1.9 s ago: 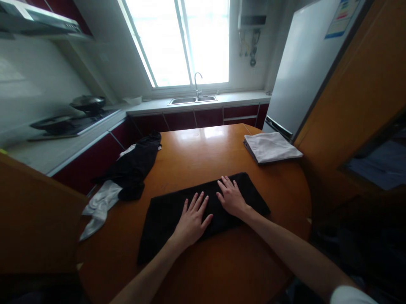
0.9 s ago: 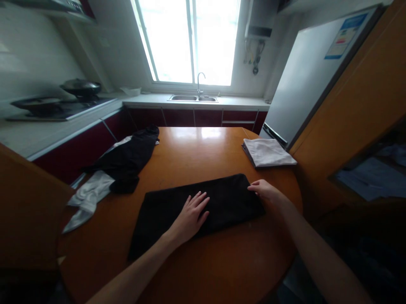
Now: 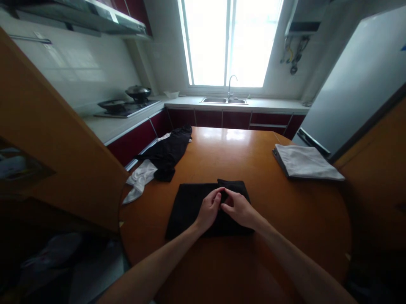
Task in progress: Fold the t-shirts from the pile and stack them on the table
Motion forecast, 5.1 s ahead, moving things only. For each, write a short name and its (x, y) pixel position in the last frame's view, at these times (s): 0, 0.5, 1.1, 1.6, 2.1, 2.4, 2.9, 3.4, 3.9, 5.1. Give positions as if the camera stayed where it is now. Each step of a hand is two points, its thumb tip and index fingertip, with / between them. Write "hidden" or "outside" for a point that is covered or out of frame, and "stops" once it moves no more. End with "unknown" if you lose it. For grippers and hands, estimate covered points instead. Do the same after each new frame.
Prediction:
folded black t-shirt: (211, 209) (215, 209) (202, 208) stops
left hand: (222, 193)/(225, 187) (221, 196)/(224, 184) (183, 205)/(184, 193) (179, 205)/(183, 194) (180, 205)/(183, 195) (180, 205)/(184, 195) (180, 206)/(183, 196) (179, 206)/(183, 195) (195, 196)/(197, 185) (195, 197)/(195, 185)
right hand: (223, 203)/(220, 194) (240, 187)/(236, 186) (220, 233)/(200, 220) (212, 245)/(199, 223) (225, 222)/(218, 210) (229, 232)/(223, 227) (236, 234)/(219, 224) (233, 236)/(212, 231) (222, 195)/(216, 183) (209, 224)/(206, 205)

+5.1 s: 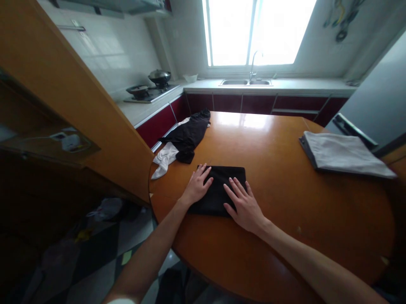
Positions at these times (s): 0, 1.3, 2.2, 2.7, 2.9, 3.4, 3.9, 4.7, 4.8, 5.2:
folded black t-shirt: (218, 189) (218, 190) (225, 184) (296, 172) (340, 176) outside (354, 144) (375, 140) (355, 148) (343, 149)
left hand: (213, 179)/(213, 168) (199, 170)/(198, 168) (203, 168)/(197, 155) (251, 153)/(244, 138) (289, 151)/(283, 137) (351, 127)/(351, 112) (325, 125)/(318, 118) (334, 122)/(327, 114) (325, 130)/(318, 124) (315, 132)/(311, 127)
right hand: (226, 204)/(223, 187) (240, 185)/(240, 176) (248, 173)/(246, 165) (324, 168)/(318, 167) (370, 171)/(363, 172) outside (369, 124)/(377, 124) (383, 120)/(392, 119) (362, 132)/(371, 131) (352, 137)/(357, 136)

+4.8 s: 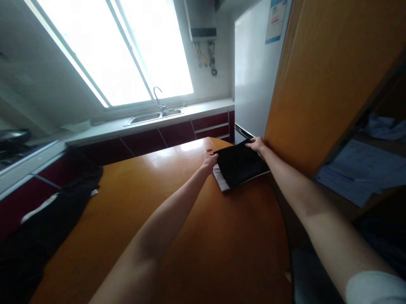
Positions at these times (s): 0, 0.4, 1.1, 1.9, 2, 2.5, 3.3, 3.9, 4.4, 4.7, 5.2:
black printed t-shirt: (46, 224) (46, 224) (46, 224) (46, 224) (46, 224) (46, 224) (46, 224) (46, 224) (46, 224) (46, 224) (49, 236)
left hand: (220, 153)/(213, 148) (216, 156)/(212, 151) (230, 160)/(226, 153) (168, 193)/(168, 182) (154, 208)/(154, 197) (145, 240)/(146, 224) (143, 242)/(145, 225) (144, 242)/(145, 226) (76, 236)/(81, 225) (18, 269)/(16, 264) (29, 268)/(24, 262)
right hand: (243, 144)/(248, 141) (243, 147)/(246, 144) (234, 150)/(237, 145) (186, 201)/(188, 189) (170, 212)/(173, 200) (156, 232)/(160, 215) (159, 231)/(162, 215) stops

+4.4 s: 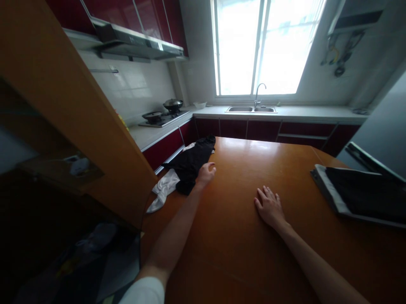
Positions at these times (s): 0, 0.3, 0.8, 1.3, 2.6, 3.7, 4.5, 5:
black printed t-shirt: (194, 161) (194, 161) (195, 160) (213, 165) (238, 183) (289, 226) (289, 226) (266, 232)
crumpled white t-shirt: (164, 188) (164, 188) (164, 188) (164, 188) (178, 179) (192, 166) (187, 162) (182, 172)
left hand: (214, 169)/(214, 164) (189, 169)/(186, 166) (190, 172)/(188, 167) (240, 184)/(248, 180) (205, 173)/(206, 167) (203, 152)/(199, 148) (201, 158)/(199, 155) (243, 172)/(242, 166)
right hand: (257, 198)/(258, 189) (257, 198)/(259, 190) (257, 199)/(258, 190) (259, 196)/(260, 189) (253, 205)/(252, 194) (325, 280)/(320, 257) (326, 280)/(320, 256) (287, 292)/(278, 276)

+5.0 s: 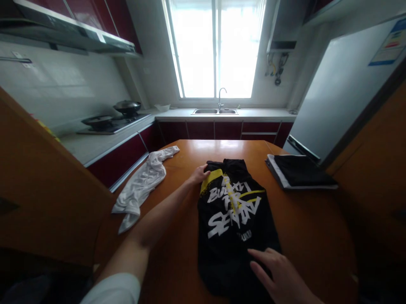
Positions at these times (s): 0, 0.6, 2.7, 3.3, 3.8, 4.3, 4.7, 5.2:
black printed t-shirt: (236, 221) (233, 241) (211, 117) (218, 170) (218, 176) (212, 186) stops
left hand: (212, 172)/(211, 166) (216, 208)/(219, 206) (167, 78)/(171, 84) (187, 193)/(192, 189) (180, 204)/(182, 192) (188, 213)/(192, 203) (201, 210)/(204, 206) (197, 231)/(203, 226)
right hand: (253, 263)/(246, 254) (236, 192)/(233, 183) (264, 84)/(260, 81) (256, 178)/(250, 176) (261, 196)/(255, 193) (254, 193)/(256, 188) (279, 196)/(278, 187) (241, 225)/(235, 223)

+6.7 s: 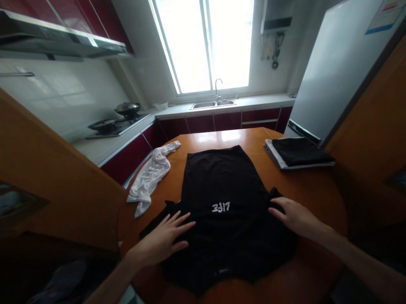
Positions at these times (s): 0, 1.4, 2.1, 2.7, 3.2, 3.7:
black printed t-shirt: (221, 207) (219, 192) (220, 202) (219, 193) stops
left hand: (187, 239)/(195, 218) (192, 148)/(188, 149) (189, 152)/(192, 152) (200, 157)/(197, 153) (202, 152)/(201, 146) (211, 226)/(217, 204)
right hand: (269, 208)/(268, 200) (240, 139)/(243, 140) unknown

